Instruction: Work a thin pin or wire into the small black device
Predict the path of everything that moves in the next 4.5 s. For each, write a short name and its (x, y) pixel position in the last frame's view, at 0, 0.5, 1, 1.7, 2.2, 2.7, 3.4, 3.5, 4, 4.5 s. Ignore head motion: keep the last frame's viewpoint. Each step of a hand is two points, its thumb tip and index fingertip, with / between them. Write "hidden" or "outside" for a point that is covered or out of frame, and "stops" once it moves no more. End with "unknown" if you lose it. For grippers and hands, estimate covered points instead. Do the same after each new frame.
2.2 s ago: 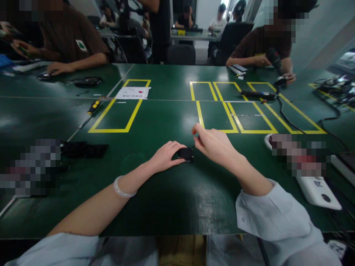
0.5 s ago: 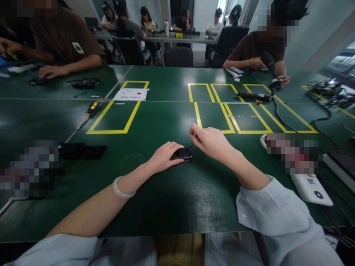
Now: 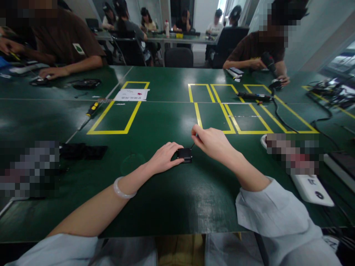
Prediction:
thin metal pin tool: (194, 144) (193, 144) (193, 144) (183, 146) hidden hidden hidden hidden hidden hidden
small black device: (185, 154) (185, 154) (185, 154) (183, 155) (180, 155) (176, 157) stops
right hand: (194, 136)/(194, 135) (194, 137)/(192, 136) (195, 136)/(194, 136) (181, 144)/(181, 143) (177, 144)/(179, 143) (172, 147)/(173, 145) (175, 146)/(174, 143) (174, 145)/(174, 143) (171, 144)/(175, 141) (170, 145)/(174, 143)

